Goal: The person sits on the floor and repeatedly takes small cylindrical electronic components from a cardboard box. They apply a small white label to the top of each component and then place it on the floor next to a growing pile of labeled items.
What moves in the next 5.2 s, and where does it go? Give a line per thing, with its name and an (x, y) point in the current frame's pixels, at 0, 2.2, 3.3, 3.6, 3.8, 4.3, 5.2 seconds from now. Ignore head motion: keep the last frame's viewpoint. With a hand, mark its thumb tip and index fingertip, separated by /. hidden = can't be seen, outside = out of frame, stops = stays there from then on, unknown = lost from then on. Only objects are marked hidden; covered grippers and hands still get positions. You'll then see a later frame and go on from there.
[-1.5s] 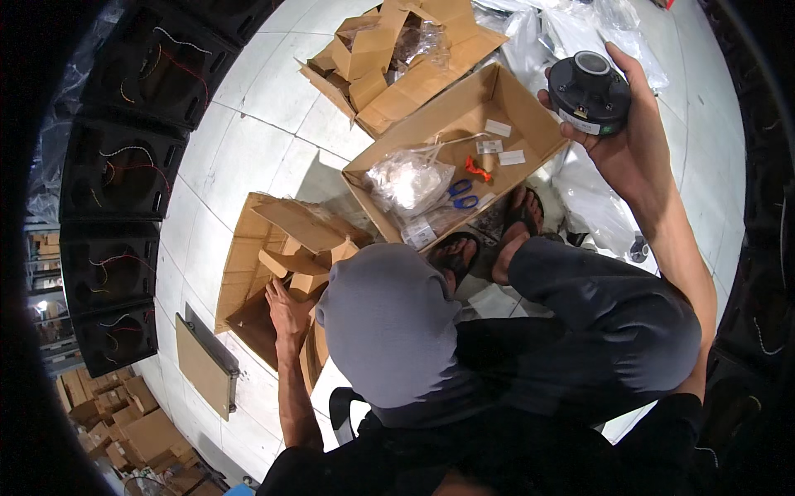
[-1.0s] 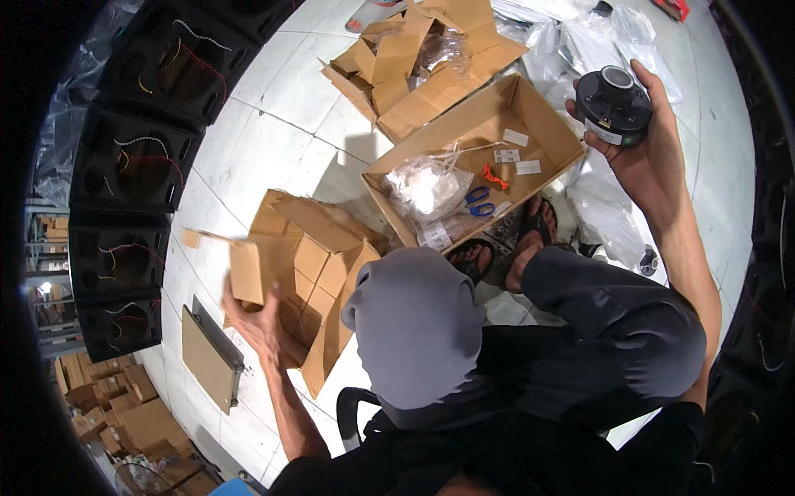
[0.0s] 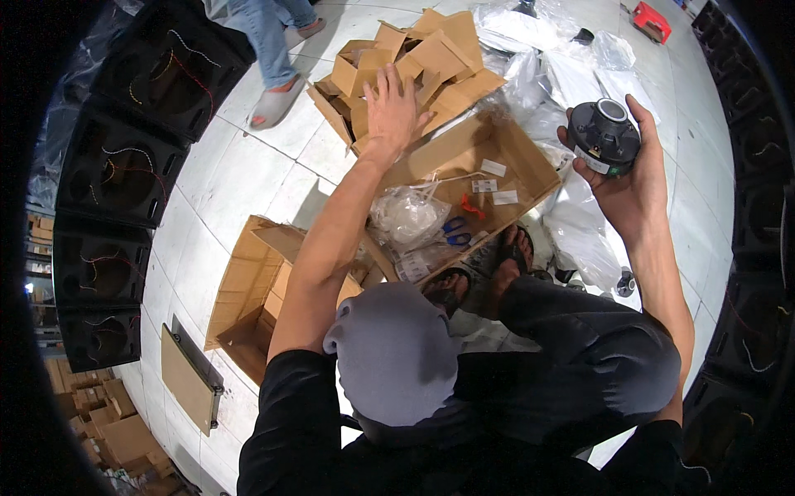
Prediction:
black and silver speaker driver: (602, 138) (611, 134) (555, 153) (424, 221) (383, 233) (415, 236) (423, 233)
small brown cardboard box: (422, 72) (428, 93) stops
left hand: (429, 113)/(410, 80) (350, 92)/(348, 90) (377, 129)/(369, 107) (395, 177)/(440, 177) (356, 196)/(389, 200) (384, 193)/(413, 200) (403, 193)/(426, 201)
right hand: (631, 102)/(588, 112) (642, 101)/(595, 101) (587, 106)/(530, 124) (441, 173)/(435, 179) (477, 158)/(482, 157) (497, 172)/(495, 166) (502, 172)/(505, 161)

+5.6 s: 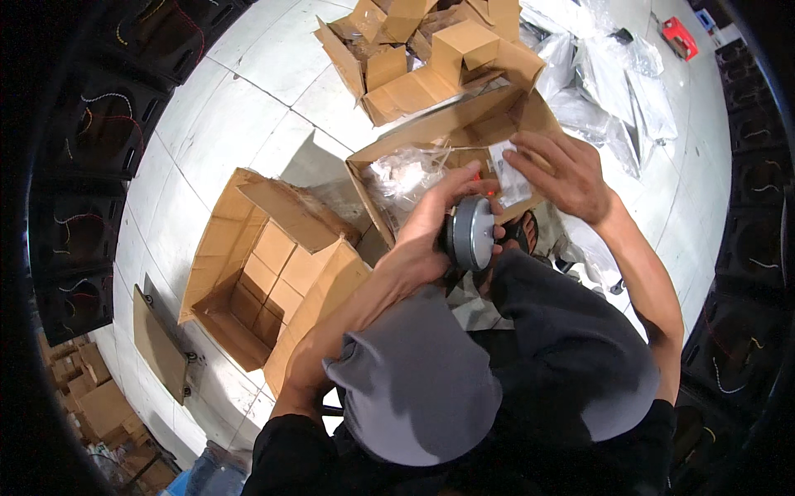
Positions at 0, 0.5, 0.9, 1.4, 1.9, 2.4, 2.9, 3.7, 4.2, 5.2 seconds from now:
black and silver speaker driver: (470, 233) (461, 236) (461, 239) (451, 209) (441, 211) (444, 211) (445, 213) (435, 210) (437, 205) (437, 219)
white label backing sheet: (509, 171) (485, 177) (477, 173) (450, 148) (432, 148) (436, 145) (441, 147) (429, 148) (424, 145) (405, 149)
small white printed label: hidden hidden hidden (510, 152) (436, 212) (459, 203) (440, 206) (439, 200) (438, 190) (437, 203)
left hand: (472, 167)/(494, 190) (469, 185)/(478, 198) (471, 187)/(481, 195) (432, 161)/(467, 162) (418, 159)/(471, 153) (421, 156)/(462, 147) (421, 161)/(468, 158) (416, 156)/(467, 150) (409, 156)/(452, 152) (397, 165)/(418, 158)
right hand: (533, 168)/(516, 153) (518, 175)/(516, 153) (498, 185)/(496, 175) (523, 173)/(530, 158) (480, 222)/(462, 205) (486, 212)/(477, 194) (481, 222)/(461, 203) (459, 275)/(425, 217) (474, 250)/(468, 158) (453, 257)/(477, 173)

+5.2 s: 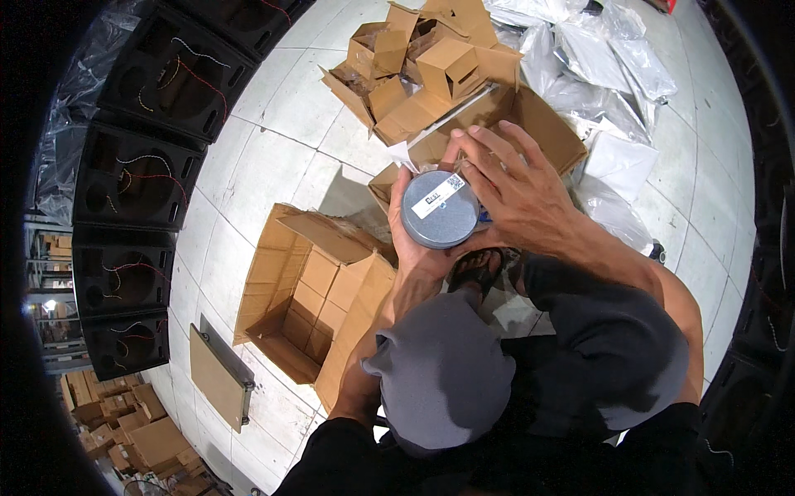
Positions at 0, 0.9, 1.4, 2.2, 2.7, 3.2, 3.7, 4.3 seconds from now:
black and silver speaker driver: (440, 210) (436, 208) (396, 196) (652, 295) (654, 257) hidden hidden hidden
small brown cardboard box: hidden hidden hidden hidden hidden hidden (305, 269) (333, 240)
white label backing sheet: (401, 156) (399, 159) (395, 162) (389, 167) (470, 189) (494, 186) (479, 173) (500, 150)
small white printed label: (437, 196) (434, 195) (394, 185) hidden hidden hidden hidden hidden
left hand: (398, 171)/(412, 161) (395, 169)/(414, 154) (363, 167)/(390, 154) (380, 162)/(391, 158) (460, 194)/(463, 201) (481, 194)/(486, 198) (467, 183)/(475, 183) (335, 247)/(321, 243)
right hand: (465, 244)/(464, 163) (458, 234)/(464, 162) (420, 243)/(429, 159) (638, 295)/(657, 295) (627, 268)/(644, 265) (641, 271)/(650, 258) (506, 178)/(502, 167) (519, 162)/(521, 158)

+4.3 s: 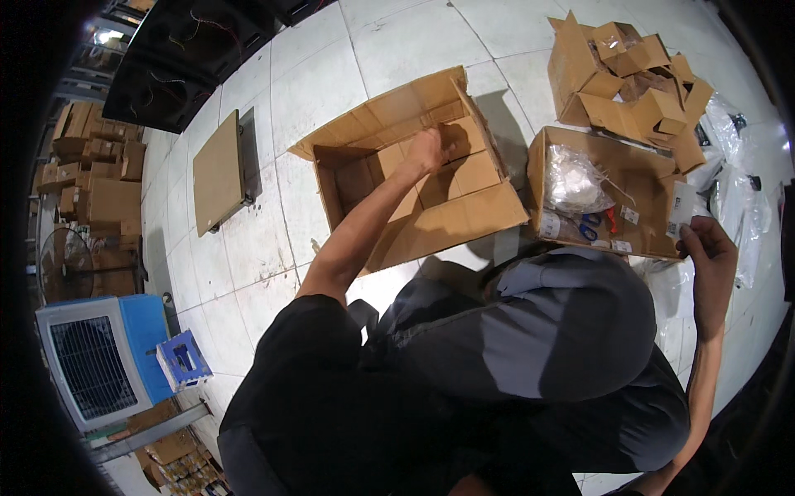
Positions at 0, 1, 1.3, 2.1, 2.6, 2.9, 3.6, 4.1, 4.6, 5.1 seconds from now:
small clear plastic bag: hidden hidden hidden hidden hidden hidden hidden hidden (465, 140) (449, 125)
left hand: (452, 145)/(439, 131) (449, 142)/(447, 132) (446, 128)/(446, 126) (466, 134)/(466, 134) (474, 155)/(463, 153) (469, 161)/(465, 161) (435, 141)/(440, 132) (431, 126)/(430, 120) (465, 145)/(448, 128) (448, 149)/(458, 131)

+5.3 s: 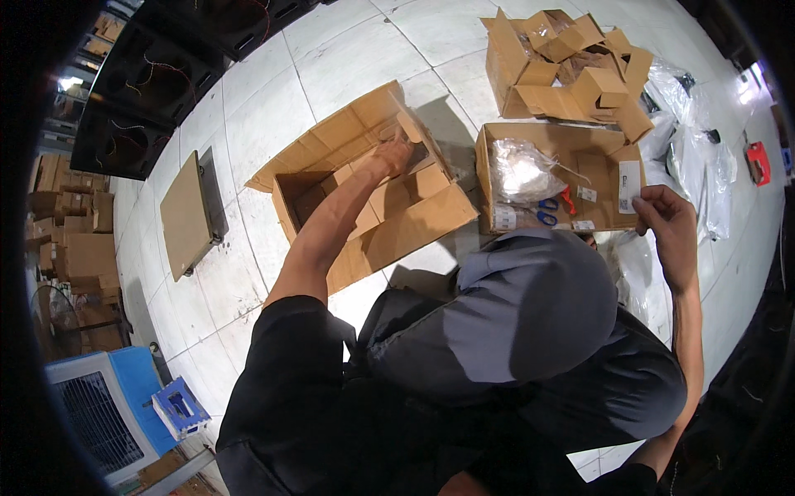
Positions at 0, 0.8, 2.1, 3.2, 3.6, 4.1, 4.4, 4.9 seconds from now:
black and silver speaker driver: (409, 154) (409, 154) (404, 151) (550, 217) (573, 226) stops
white label backing sheet: (630, 186) (635, 186) (640, 188) (605, 160) (610, 165) (604, 165) (596, 166) (609, 168)
small clear plastic bag: (400, 140) (528, 149) hidden hidden hidden hidden hidden hidden
left hand: (398, 162)/(410, 142) (510, 185)/(517, 144) (406, 147)/(397, 143) (570, 173)/(576, 183) (606, 187)/(611, 192) (590, 188)/(595, 196) (593, 196)/(597, 200) (594, 194)/(600, 195)
right hand: (639, 202)/(638, 201) (643, 200)/(642, 200) (648, 201)/(647, 201) (619, 186)/(617, 182) (620, 185)/(614, 180) (619, 190)/(617, 184) (613, 190)/(610, 182) (613, 187)/(611, 187)

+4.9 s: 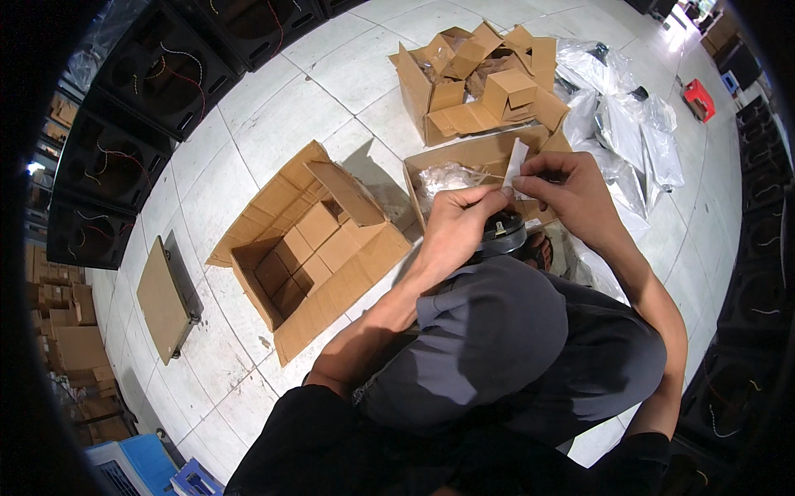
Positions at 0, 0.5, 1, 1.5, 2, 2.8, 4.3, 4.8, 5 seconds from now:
black and silver speaker driver: (501, 232) (491, 230) (455, 219) (480, 228) (471, 210) (466, 211) (566, 238) (578, 313) (578, 319)
white label backing sheet: (515, 166) (522, 171) (552, 170) hidden hidden hidden hidden hidden hidden
small white printed label: hidden (508, 172) (457, 158) (491, 163) (504, 181) (466, 216) hidden hidden hidden
left hand: (506, 196)/(515, 194) (491, 186)/(503, 197) (445, 174)/(452, 186) (477, 180)/(487, 192) (446, 169)/(486, 175) (441, 179)/(471, 180) (566, 192)/(547, 195) (549, 234)/(542, 242) (550, 233)/(541, 242)
right hand: (522, 183)/(523, 183) (533, 182)/(532, 182) (545, 177)/(546, 168) (503, 163)/(503, 165) (517, 189)/(513, 164) (492, 228)/(470, 182) (557, 264)/(553, 236) (566, 323)/(585, 313) (563, 324)/(582, 313)

